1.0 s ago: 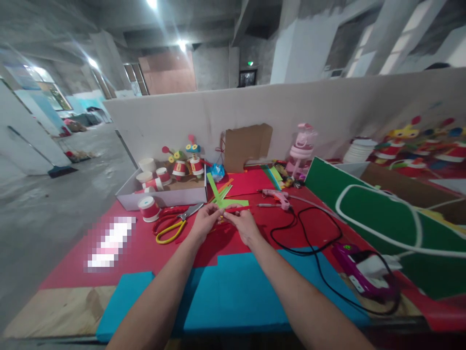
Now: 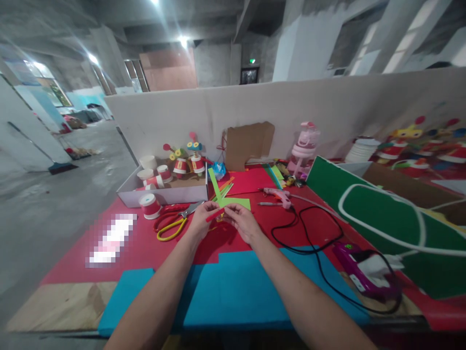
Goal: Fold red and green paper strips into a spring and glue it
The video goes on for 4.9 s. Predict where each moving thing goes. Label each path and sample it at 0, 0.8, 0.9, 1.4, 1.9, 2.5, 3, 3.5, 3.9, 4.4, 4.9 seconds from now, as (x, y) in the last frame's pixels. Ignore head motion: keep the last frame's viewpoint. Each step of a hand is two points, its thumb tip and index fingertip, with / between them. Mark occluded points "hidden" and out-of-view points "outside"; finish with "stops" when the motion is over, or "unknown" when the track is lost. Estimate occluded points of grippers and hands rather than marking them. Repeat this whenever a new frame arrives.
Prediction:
joined red and green paper strips: (220, 201) (226, 201) (226, 201) (227, 203) (229, 204) (229, 206) (229, 205) (229, 206) (227, 204) (228, 206) (219, 211)
left hand: (224, 209)/(220, 210) (225, 209)/(224, 212) (225, 209)/(224, 213) (226, 210)/(223, 212) (215, 200)/(214, 205) (226, 209)/(223, 212) (226, 209)/(223, 211) (226, 209)/(223, 211) (223, 207)/(220, 209) (226, 210)/(223, 211) (227, 211)/(223, 210)
right hand: (225, 209)/(227, 208) (226, 208)/(228, 207) (226, 208)/(228, 207) (225, 210)/(228, 210) (227, 209)/(231, 209) (224, 209)/(224, 209) (226, 207)/(225, 207) (225, 208)/(226, 209) (251, 193)/(250, 201) (227, 209)/(227, 209) (226, 208)/(226, 206)

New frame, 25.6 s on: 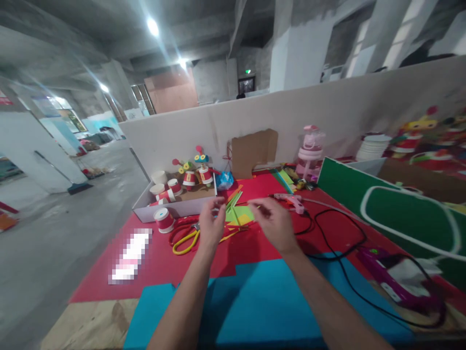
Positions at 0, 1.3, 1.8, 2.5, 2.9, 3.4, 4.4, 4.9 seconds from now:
joined red and green paper strips: (238, 224) (238, 224) (238, 224) (238, 224) (236, 220) (234, 212) (232, 207) (234, 208)

